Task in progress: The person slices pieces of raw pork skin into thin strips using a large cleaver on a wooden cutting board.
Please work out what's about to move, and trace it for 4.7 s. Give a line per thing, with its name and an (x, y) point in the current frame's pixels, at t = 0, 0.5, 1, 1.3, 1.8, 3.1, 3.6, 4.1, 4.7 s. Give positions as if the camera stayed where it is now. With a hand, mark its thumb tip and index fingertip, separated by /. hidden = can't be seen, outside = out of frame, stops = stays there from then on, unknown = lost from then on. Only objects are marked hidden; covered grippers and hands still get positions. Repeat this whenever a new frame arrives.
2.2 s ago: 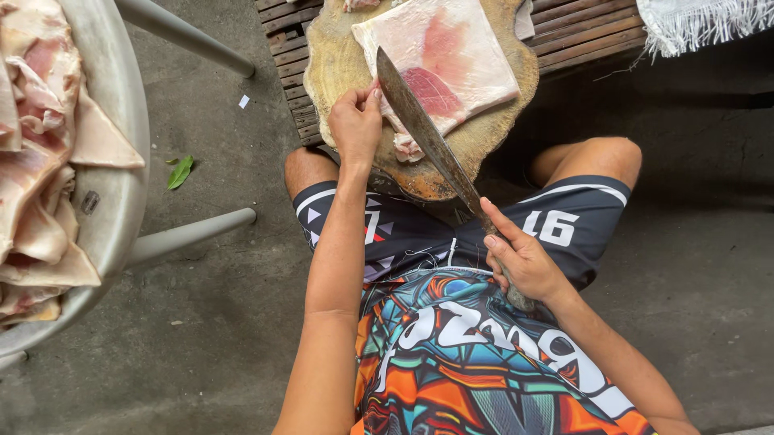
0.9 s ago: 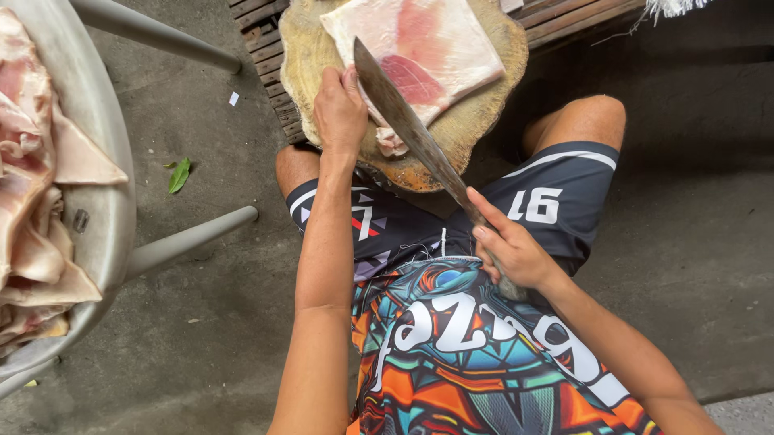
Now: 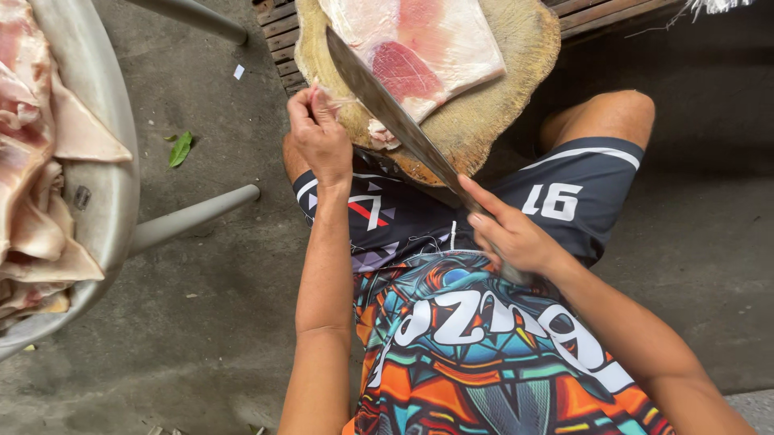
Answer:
large cleaver knife: (421, 145) (475, 118) (454, 164) (453, 154) (447, 156) (444, 64) (520, 70) (507, 69) (489, 74)
pork skin slab with red meat patch: (417, 51) (407, 51) (419, 61) (415, 44) (429, 39) (437, 14) (427, 14) (419, 18) (420, 99)
small pink meat trimming: (317, 99) (333, 122) (345, 141) (370, 120) (394, 121) outside outside stops
left hand: (318, 90)/(320, 89) (411, 119)/(376, 117) (360, 142)/(352, 128) (382, 112)/(384, 116) (397, 118)/(389, 128) outside (401, 5)/outside (394, 7)/outside (375, 86)/(370, 75)
right hand: (475, 223)/(461, 182) (523, 219)/(521, 169) (517, 255)/(504, 214) (515, 253)/(507, 212) (517, 261)/(508, 220) (484, 173)/(490, 116) (554, 151)/(527, 125) (536, 142)/(512, 153) (504, 155)/(499, 128)

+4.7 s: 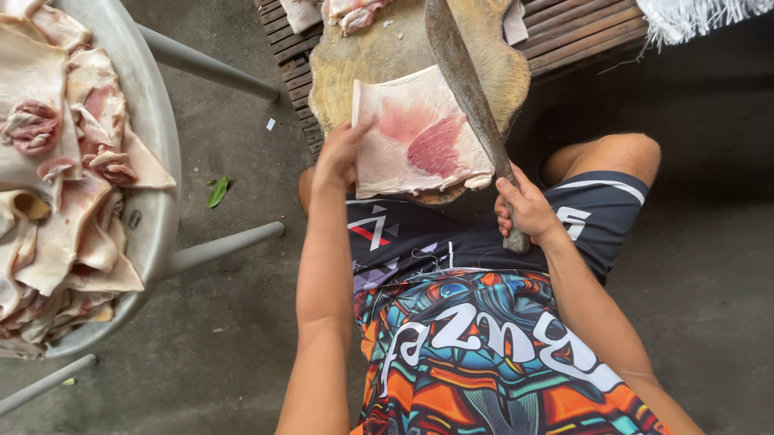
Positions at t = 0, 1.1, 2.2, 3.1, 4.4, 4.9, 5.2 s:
large cleaver knife: (478, 111) (500, 101) (430, 142) (460, 67) (461, 102) (434, 130) (449, 123)
pork skin slab with red meat patch: (417, 135) (404, 130) (386, 147) (406, 121) (386, 125) (400, 136) (402, 138)
left hand: (380, 127)/(376, 119) (362, 131)/(362, 117) (344, 146)/(344, 134) (368, 116)/(371, 103) (366, 153)/(356, 131) (367, 150)/(363, 144) (377, 157)/(362, 158)
right hand: (496, 181)/(493, 158) (485, 208)/(481, 183) (466, 214)/(458, 178) (509, 201)/(515, 146) (493, 166)/(492, 126) (470, 206)/(471, 166) (472, 200)/(489, 161)

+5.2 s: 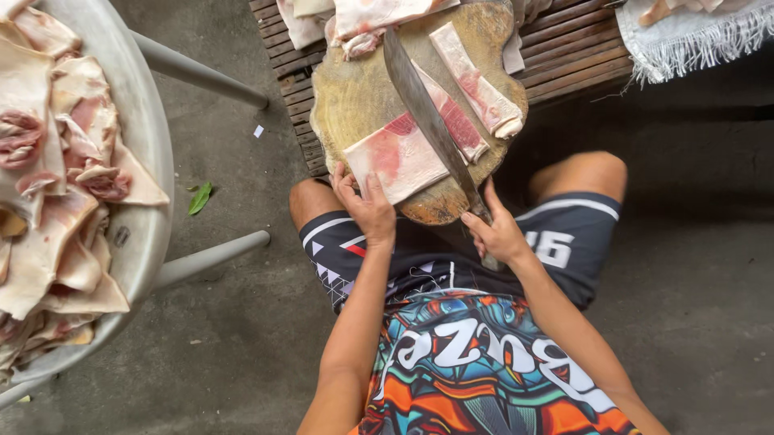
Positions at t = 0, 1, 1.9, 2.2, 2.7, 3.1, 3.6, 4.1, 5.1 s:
large cleaver knife: (444, 143) (417, 134) (442, 118) (409, 136) (428, 131) (443, 126) (415, 132) (405, 147) (397, 154)
pork skin slab with red meat patch: (399, 157) (384, 131) (385, 136) (383, 137) (384, 134) (368, 138) (389, 146) (395, 145) (400, 143)
left hand: (373, 174)/(358, 175) (355, 142)/(340, 133) (359, 147)/(355, 130) (353, 152)/(352, 147) (353, 154)/(351, 148) (343, 142)/(341, 129) (357, 144)/(356, 143) (360, 149)/(360, 149) (351, 154)/(352, 149)
right hand: (466, 218)/(481, 180) (447, 208)/(444, 172) (470, 196)/(470, 159) (445, 210)/(440, 175) (453, 215)/(451, 184) (476, 197)/(475, 161) (457, 217)/(455, 179) (445, 218)/(433, 187) (437, 224)/(430, 191)

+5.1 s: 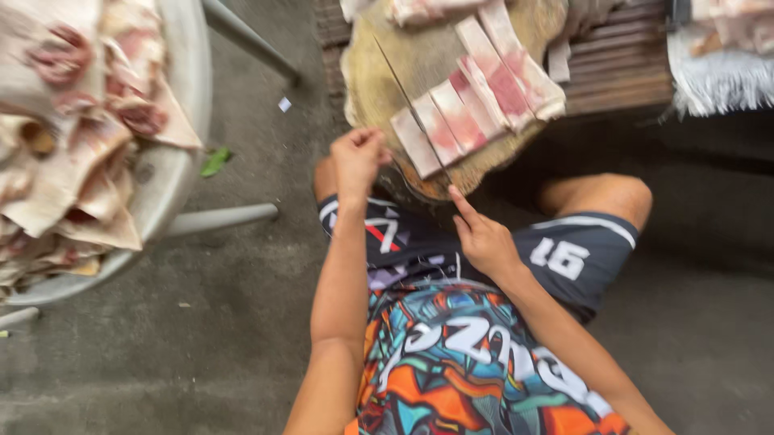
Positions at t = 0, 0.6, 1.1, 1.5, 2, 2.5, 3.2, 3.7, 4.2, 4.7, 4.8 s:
large cleaver knife: (429, 143) (465, 124) (471, 122) (449, 139) (584, 104) (599, 83) (552, 62) (535, 94) (614, 37) outside outside
bunch of pork skin strips: (484, 99) (485, 95) (491, 96) (496, 91) (511, 88) (497, 94) (466, 99) (452, 112) outside hidden hidden
left hand: (382, 136)/(383, 132) (431, 125)/(404, 107) (427, 147)/(418, 145) (418, 140)/(410, 140) (435, 162)/(522, 101) (446, 149)/(530, 117) (459, 124)/(481, 95) (447, 136)/(447, 117) (541, 9)/outside outside outside
right hand: (456, 219)/(456, 185) (489, 214)/(496, 176) (493, 228)/(504, 185) (476, 214)/(480, 177) (570, 194)/(594, 159) (579, 176)/(602, 143) (552, 155)/(565, 122) (539, 164)/(548, 135) (666, 137)/(658, 93) outside outside

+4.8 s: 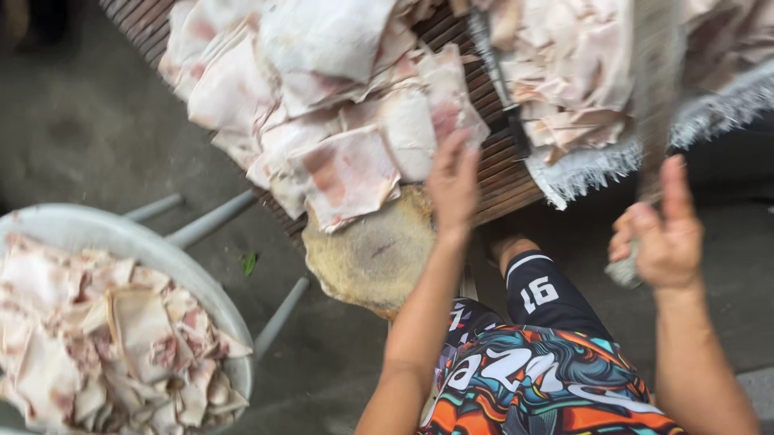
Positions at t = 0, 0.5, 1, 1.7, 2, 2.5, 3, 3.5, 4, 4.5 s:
large cleaver knife: (653, 109) (419, 209) (421, 205) (446, 255) (414, 285) (447, 346) (425, 277) (405, 312) (422, 279) (413, 292)
pale pink pork skin slab: (348, 175) (346, 166) (347, 155) (380, 258) (382, 262) (377, 259) (374, 261) (381, 259) (375, 265) (349, 278)
left hand: (469, 154)/(463, 135) (351, 179)/(320, 180) (334, 166)/(307, 165) (364, 272)/(355, 256) (362, 272)/(352, 258) (350, 265)/(349, 255) (348, 263)/(347, 251) (355, 262)/(352, 250) (346, 261)/(342, 252) (332, 279)/(325, 272)
right hand: (637, 209)/(677, 159) (449, 272)/(449, 238) (446, 262)/(447, 232) (463, 306)/(465, 273) (441, 316)/(434, 304) (465, 384)/(475, 410) (453, 311)/(446, 287) (434, 337)/(425, 340) (451, 317)/(444, 296) (435, 319)/(429, 300)

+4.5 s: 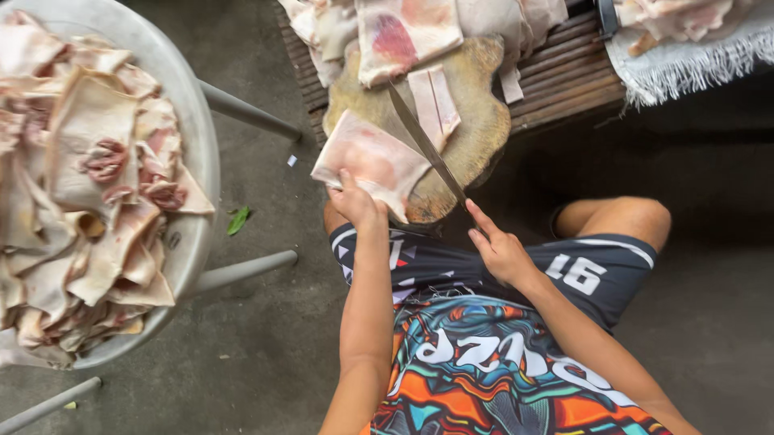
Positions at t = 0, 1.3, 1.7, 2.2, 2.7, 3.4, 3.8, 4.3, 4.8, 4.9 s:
large cleaver knife: (450, 181) (467, 130) (460, 163) (433, 156) (457, 128) (440, 133) (420, 179) (532, 99) (534, 93) (526, 98)
pale pink pork skin slab: (369, 163) (409, 162) (406, 165) (411, 161) (412, 158) (408, 163) (408, 163) hidden hidden hidden
bunch of pale pork skin strips: hidden hidden hidden hidden hidden (443, 122) (443, 122) (456, 99) (454, 105) (452, 112)
left hand: (346, 168)/(340, 160) (374, 183)/(368, 172) (375, 182)/(370, 168) (386, 185)/(377, 173) (395, 175)/(388, 167) (384, 180)/(388, 181) (385, 177)/(388, 176) (432, 152)/(464, 92) (442, 146)/(470, 105) (446, 146)/(462, 110)
right hand: (470, 232)/(469, 196) (503, 244)/(516, 211) (487, 217)/(483, 184) (466, 226)/(460, 191) (500, 231)/(506, 189) (488, 235)/(491, 196) (455, 229)/(449, 204) (536, 199)/(556, 156) (533, 187)/(555, 148) (526, 189)/(546, 151)

